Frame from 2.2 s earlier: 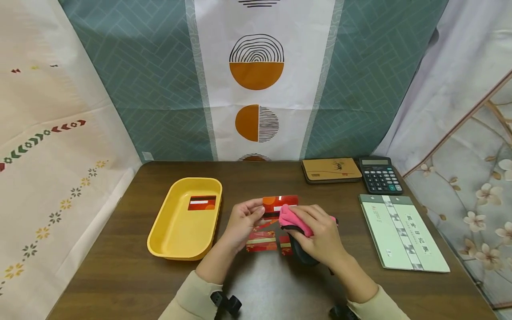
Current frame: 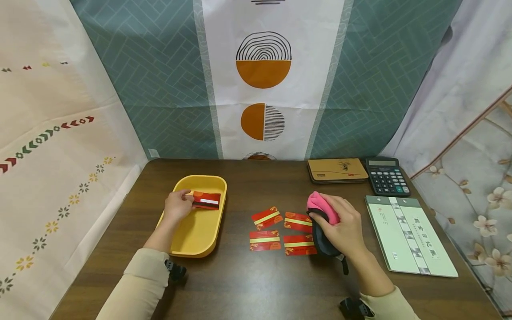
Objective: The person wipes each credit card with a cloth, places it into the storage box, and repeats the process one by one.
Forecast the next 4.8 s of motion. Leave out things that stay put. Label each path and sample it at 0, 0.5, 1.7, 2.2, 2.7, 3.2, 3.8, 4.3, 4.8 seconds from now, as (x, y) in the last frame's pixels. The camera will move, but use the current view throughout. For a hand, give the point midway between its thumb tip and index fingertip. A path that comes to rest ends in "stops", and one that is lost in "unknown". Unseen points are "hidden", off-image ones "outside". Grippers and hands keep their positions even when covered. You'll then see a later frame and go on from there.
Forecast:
pink and dark gray cloth: (322, 220) (322, 220) (324, 221) (324, 221) (322, 222) (321, 223) (321, 221) (316, 210) (311, 208)
red credit card: (267, 218) (267, 218) (267, 218) (266, 218) (263, 217) (261, 217) (271, 210) (283, 194) (288, 197)
left hand: (189, 196) (193, 191) (268, 214) (262, 217) (258, 217) (256, 216) (259, 207) (270, 192) (276, 194)
right hand: (313, 205) (313, 206) (313, 206) (313, 207) (311, 207) (310, 208) (310, 206) (304, 196) (296, 198)

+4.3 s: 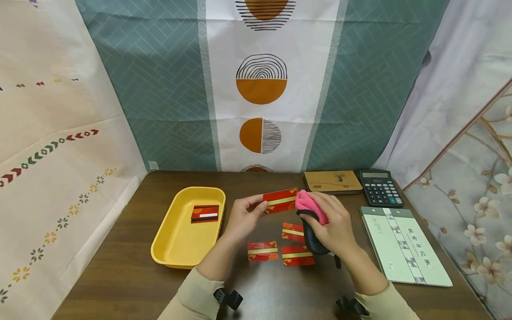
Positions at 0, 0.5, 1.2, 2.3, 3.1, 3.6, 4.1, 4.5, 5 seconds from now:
pink and dark gray cloth: (313, 219) (308, 217) (300, 230) (308, 226) (299, 234) (314, 233) (302, 228) (322, 218) (326, 219)
red credit card: (281, 201) (286, 204) (290, 207) (289, 219) (291, 213) (281, 215) (283, 220) (284, 211) (279, 211)
left hand: (268, 202) (274, 204) (275, 206) (277, 217) (278, 216) (266, 213) (276, 217) (269, 212) (265, 208)
right hand: (301, 205) (294, 208) (284, 224) (290, 218) (283, 230) (295, 225) (287, 219) (314, 206) (319, 206)

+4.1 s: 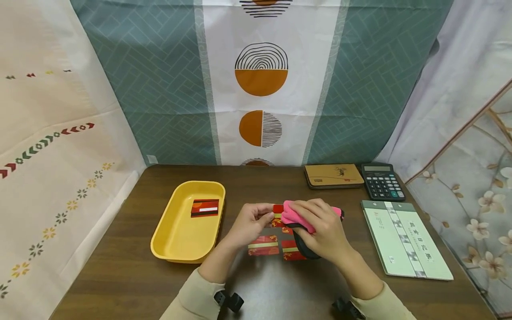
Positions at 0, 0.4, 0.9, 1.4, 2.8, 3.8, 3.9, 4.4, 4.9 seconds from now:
pink and dark gray cloth: (302, 223) (324, 213) (328, 214) (316, 221) (297, 222) (303, 216) (306, 214) (302, 220) (317, 222)
red credit card: (283, 215) (284, 206) (280, 206) (283, 205) hidden (287, 207) (288, 207) (295, 203) (285, 205)
left hand: (276, 212) (269, 206) (265, 203) (267, 205) (282, 208) (279, 208) (277, 208) (281, 208) (271, 207)
right hand: (288, 215) (316, 201) (321, 201) (304, 209) (280, 212) (287, 207) (289, 206) (286, 216) (301, 215)

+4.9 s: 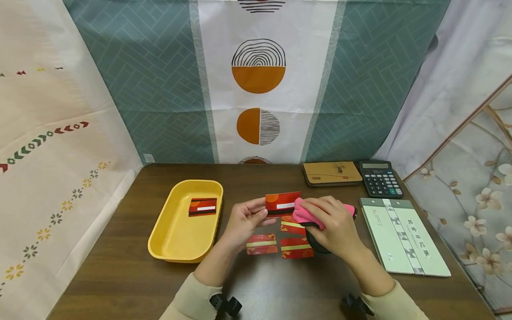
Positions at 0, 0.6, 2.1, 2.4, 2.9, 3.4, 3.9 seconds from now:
pink and dark gray cloth: (315, 220) (306, 216) (323, 218) stops
red credit card: (283, 204) (286, 207) (200, 194) (202, 202) (203, 207) stops
left hand: (269, 205) (274, 208) (184, 197) (187, 203) (187, 201) (220, 195) (272, 214)
right hand: (299, 214) (289, 210) (314, 204) (312, 205) (311, 205) (314, 205) (316, 204)

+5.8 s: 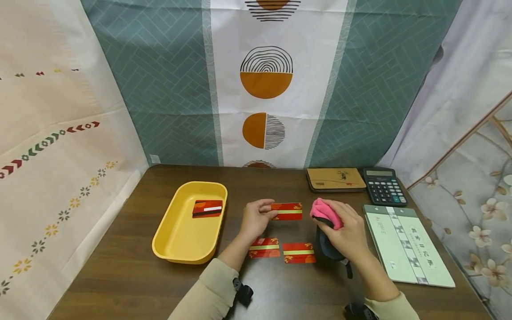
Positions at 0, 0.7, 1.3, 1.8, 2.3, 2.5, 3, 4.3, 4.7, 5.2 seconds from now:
pink and dark gray cloth: (327, 225) (318, 224) (314, 224) (305, 229) (307, 223) (305, 229) (318, 225) (306, 224) (301, 223) (301, 226)
red credit card: (286, 212) (289, 209) (292, 213) (295, 210) (296, 208) (297, 207) (289, 207) (291, 210) (298, 202) (297, 202)
left hand: (274, 207) (277, 204) (280, 207) (284, 208) (285, 209) (282, 206) (274, 204) (280, 206) stops
right hand: (316, 212) (306, 212) (300, 214) (289, 221) (290, 216) (289, 221) (304, 214) (295, 210) stops

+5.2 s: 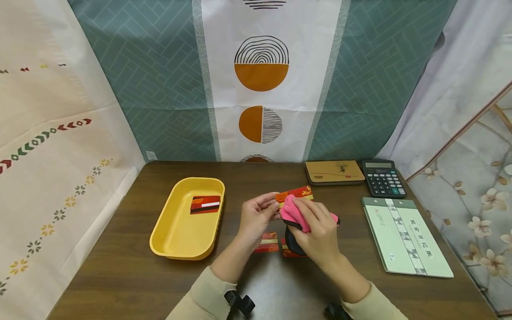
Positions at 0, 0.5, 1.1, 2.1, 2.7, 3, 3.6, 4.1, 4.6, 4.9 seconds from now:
pink and dark gray cloth: (298, 221) (320, 215) (322, 216) (301, 220) (303, 215) (304, 216) (304, 219) (298, 223) (325, 209) (330, 210)
red credit card: (294, 197) (283, 203) (276, 201) (287, 204) (288, 201) (289, 200) (295, 204) (293, 202) (274, 203) (252, 193)
left hand: (278, 200) (267, 202) (261, 201) (276, 205) (279, 206) (277, 203) (279, 204) (276, 205) (257, 200) (236, 196)
right hand: (290, 206) (314, 199) (316, 200) (287, 211) (284, 211) (285, 212) (292, 206) (289, 209) (319, 193) (326, 194)

